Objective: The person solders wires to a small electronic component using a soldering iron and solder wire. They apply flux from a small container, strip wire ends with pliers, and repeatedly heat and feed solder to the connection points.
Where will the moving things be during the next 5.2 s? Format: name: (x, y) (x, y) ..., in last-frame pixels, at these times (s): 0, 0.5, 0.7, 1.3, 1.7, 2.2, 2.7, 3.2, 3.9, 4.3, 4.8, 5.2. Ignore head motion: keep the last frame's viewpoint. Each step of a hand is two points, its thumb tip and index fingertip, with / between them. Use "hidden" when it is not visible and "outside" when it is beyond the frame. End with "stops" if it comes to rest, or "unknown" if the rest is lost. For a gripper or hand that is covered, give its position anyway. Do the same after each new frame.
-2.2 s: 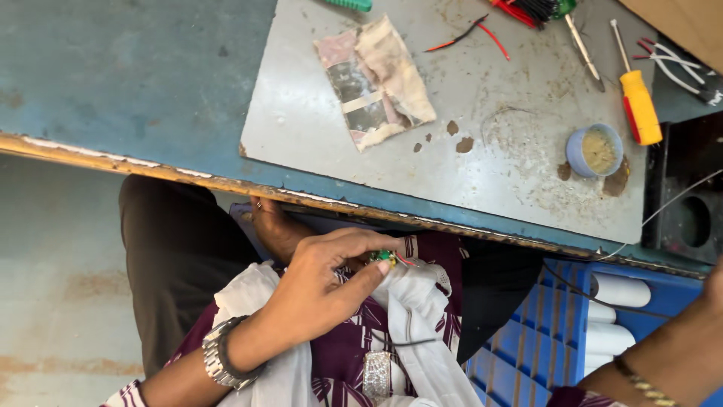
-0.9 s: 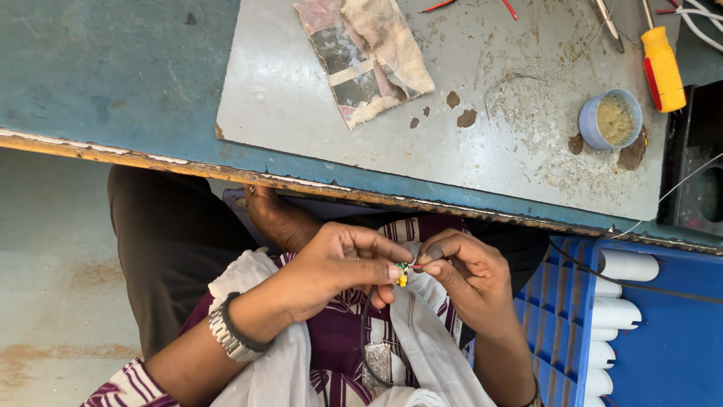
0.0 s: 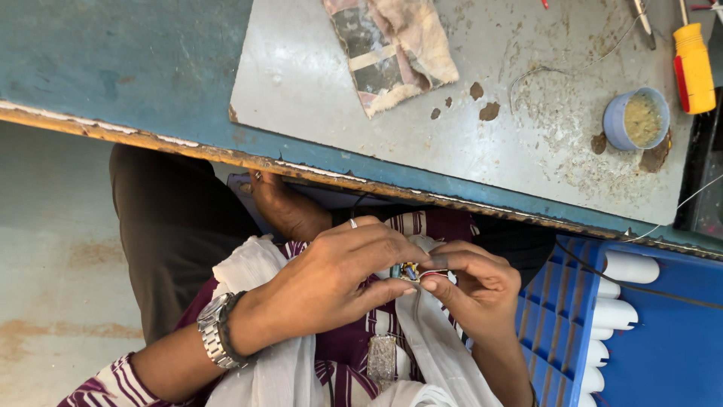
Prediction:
small circuit board with wires: (407, 271) (408, 277) (410, 273) (410, 271) (410, 271) (416, 272) (425, 265) (414, 269) (428, 255) (400, 261) stops
left hand: (415, 297)/(423, 260) (405, 299)/(421, 270) (404, 291)/(415, 261) (406, 285)/(413, 258) (406, 283)/(411, 259) (409, 294)/(414, 257) (381, 280)/(374, 229) (329, 262)/(356, 238) (280, 212)/(312, 169) (394, 283)/(394, 248) (393, 276)/(388, 251) (392, 276)/(384, 255)
right hand: (424, 283)/(428, 263) (416, 283)/(432, 275) (420, 289)/(436, 255) (445, 280)/(432, 266) (437, 279)/(430, 268) (434, 269)/(432, 271) (448, 261)/(444, 265) (444, 265)/(440, 270) (444, 252)/(441, 255) (422, 269)/(417, 263) (423, 273)/(414, 258) (410, 270)/(412, 260)

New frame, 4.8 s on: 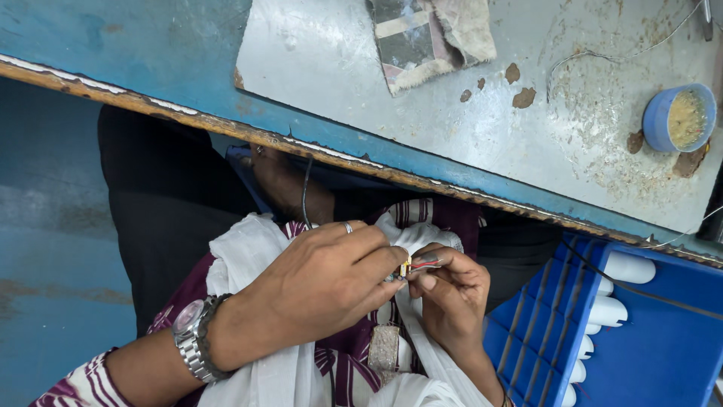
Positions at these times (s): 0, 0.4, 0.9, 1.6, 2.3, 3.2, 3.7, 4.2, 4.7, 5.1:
small circuit board with wires: (403, 269) (401, 272) (400, 262) (400, 255) (402, 255) (403, 254) (403, 255) (400, 257) (407, 258) (410, 261)
left hand: (398, 291)/(395, 264) (397, 290)/(390, 267) (401, 278)/(390, 256) (405, 266)/(394, 248) (404, 268)/(394, 249) (406, 268)/(397, 246) (407, 269)/(398, 247) (401, 271)/(394, 246) (400, 275)/(404, 250) (405, 273)/(406, 253)
right hand: (427, 281)/(419, 264) (413, 276)/(416, 266) (414, 265)/(416, 260) (418, 264)/(420, 260) (426, 258)/(422, 260) (427, 256)/(423, 255) (433, 261)/(428, 257) (429, 269)/(423, 263) (428, 274)/(428, 257) (414, 271)/(428, 269)

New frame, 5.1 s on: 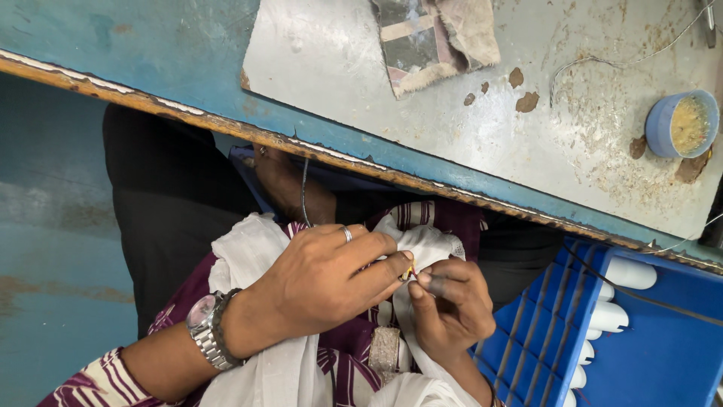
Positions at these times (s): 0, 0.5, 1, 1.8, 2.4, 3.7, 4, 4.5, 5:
small circuit board with wires: (407, 269) (400, 276) (387, 272) (378, 268) (394, 265) (338, 240) (352, 252) (387, 245) (397, 226)
left hand: (400, 283)/(401, 262) (394, 294)/(398, 281) (386, 289)/(374, 284) (382, 277)/(369, 272) (387, 277)/(389, 255) (336, 262)/(335, 232) (350, 273)/(351, 242) (393, 262)/(394, 235) (408, 242)/(405, 210)
right hand: (410, 279)/(425, 277) (406, 284)/(426, 296) (393, 282)/(411, 292) (386, 280)/(405, 290) (407, 272)/(423, 273) (418, 246)/(417, 243) (409, 260)/(409, 245) (427, 251)/(438, 244) (424, 244)/(446, 239)

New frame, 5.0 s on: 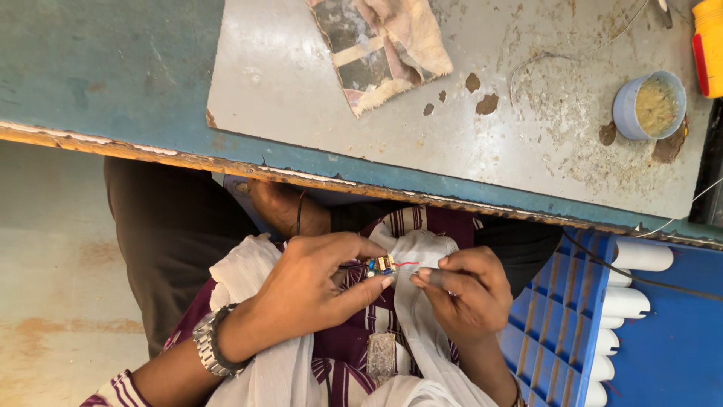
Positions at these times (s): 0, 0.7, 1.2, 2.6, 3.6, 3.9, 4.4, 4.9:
small circuit board with wires: (380, 266) (346, 288) (334, 279) (355, 288) (352, 293) (352, 289) (367, 300) (349, 282)
small blue flux cup: (650, 105) (650, 105) (650, 105) (650, 105) (554, 230) (571, 163) stops
left hand: (388, 284)/(384, 252) (374, 301)/(372, 292) (366, 288)/(360, 287) (373, 295)/(376, 283) (378, 291)/(368, 291) (377, 290)/(372, 294) (388, 304)/(384, 296) (369, 284)/(362, 284)
right hand: (409, 276)/(428, 272) (386, 295)/(401, 285) (407, 280)/(406, 276) (618, 195)/outside (507, 248)/(650, 240) (494, 252)/(530, 259) (407, 294)/(416, 291) (397, 297)/(417, 280)

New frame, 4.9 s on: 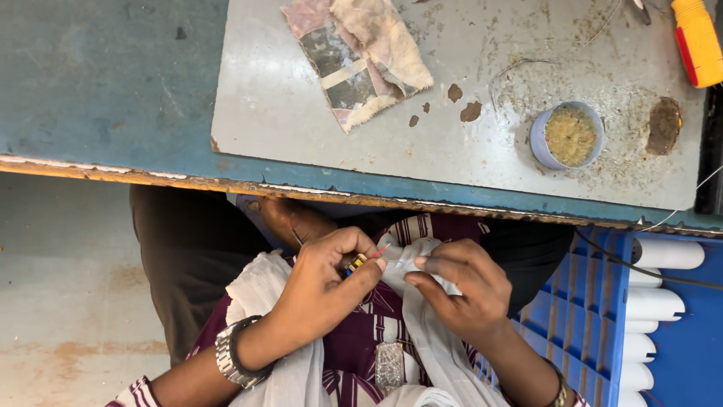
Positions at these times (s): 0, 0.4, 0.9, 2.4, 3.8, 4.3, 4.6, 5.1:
small circuit board with wires: (357, 263) (386, 280) (367, 240) hidden (409, 36) (408, 43) (402, 39) (401, 36)
small blue flux cup: (567, 136) (567, 136) (567, 136) hidden (470, 48) (459, 50) (463, 51) (480, 58)
left hand: (377, 264)/(370, 265) (395, 273)/(390, 268) (394, 243)/(389, 247) outside (432, 40)/(422, 33) (422, 48)/(418, 42) (421, 43)/(415, 38) (424, 31)/(412, 43)
right hand: (406, 278)/(425, 258) (417, 266)/(419, 259) (406, 243)/(426, 235) unknown

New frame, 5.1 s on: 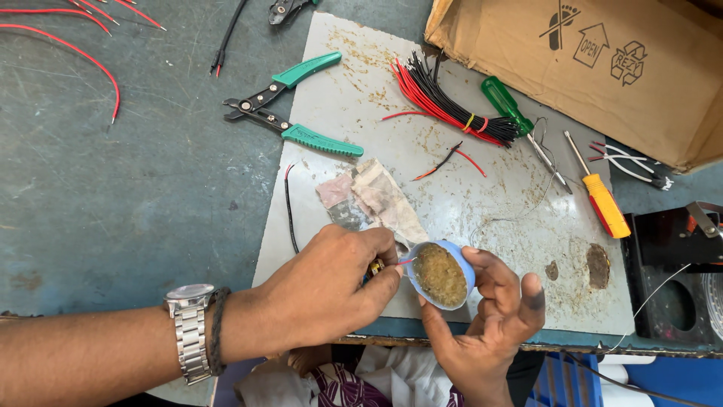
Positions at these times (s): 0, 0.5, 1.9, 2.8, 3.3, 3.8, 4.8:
small circuit board with wires: (374, 268) (374, 270) (377, 290) (386, 310) (390, 323) (403, 348) (411, 348)
small blue flux cup: (441, 275) (426, 284) (463, 273) stops
blue-handled soldering iron: hidden hidden hidden (615, 243) (556, 224) (604, 292) (697, 393)
left hand: (393, 273)/(383, 268) (392, 272)/(384, 265) (393, 300)/(388, 288) (400, 325)/(391, 301) (403, 339)/(398, 312) (413, 362)/(408, 341) (423, 359)/(417, 338)
right hand: (423, 300)/(533, 278) (413, 308)/(515, 291) outside (539, 290)/(597, 276) (504, 282)/(540, 269) (549, 328)/(592, 328) outside

